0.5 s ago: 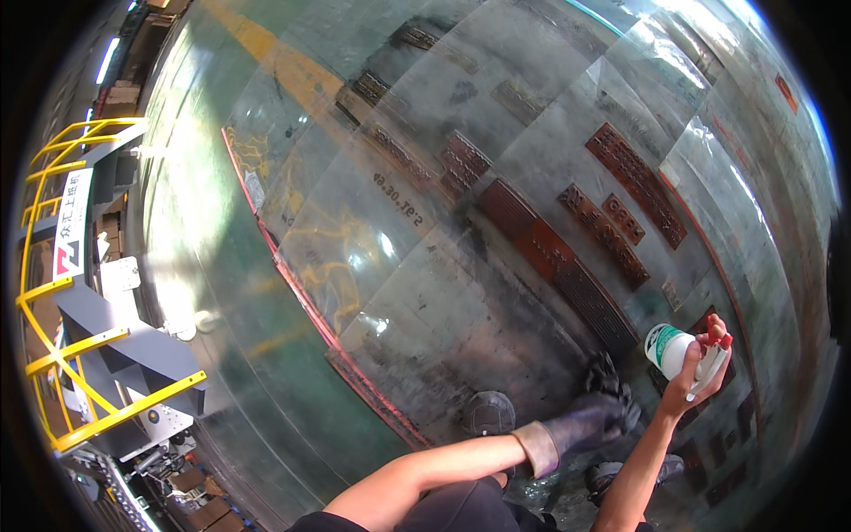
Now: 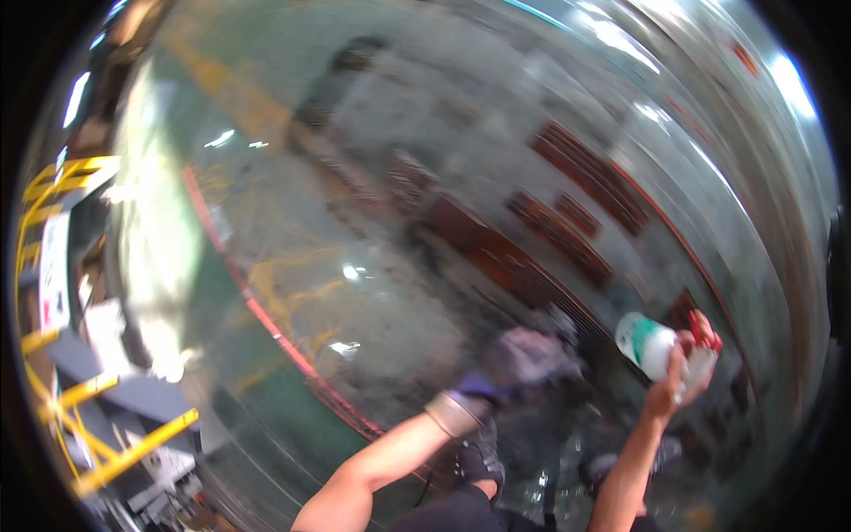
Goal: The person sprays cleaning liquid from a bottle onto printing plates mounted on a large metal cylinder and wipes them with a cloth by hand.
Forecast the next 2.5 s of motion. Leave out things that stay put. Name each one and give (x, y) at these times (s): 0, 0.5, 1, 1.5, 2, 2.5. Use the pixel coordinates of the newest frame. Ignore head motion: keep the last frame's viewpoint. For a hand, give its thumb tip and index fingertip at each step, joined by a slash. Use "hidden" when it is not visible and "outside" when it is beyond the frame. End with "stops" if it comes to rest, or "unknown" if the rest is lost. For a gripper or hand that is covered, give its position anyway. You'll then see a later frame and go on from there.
white spray bottle with red trigger: (657, 350) (646, 348) (651, 330) (646, 318) (613, 327) (773, 412)
dark gray cloth: (556, 346) (527, 327) (523, 331) (497, 318) (473, 306) (514, 327)
left hand: (534, 369)/(554, 353) (511, 361)/(529, 332) (504, 366)/(523, 334) (461, 389)/(471, 361) (487, 376)/(486, 359) (512, 340)/(495, 345)
right hand: (674, 344)/(692, 320) (659, 354)/(685, 329) (652, 332)/(668, 312) (601, 317)/(617, 295) (572, 322)/(583, 295) (737, 452)/(795, 377)

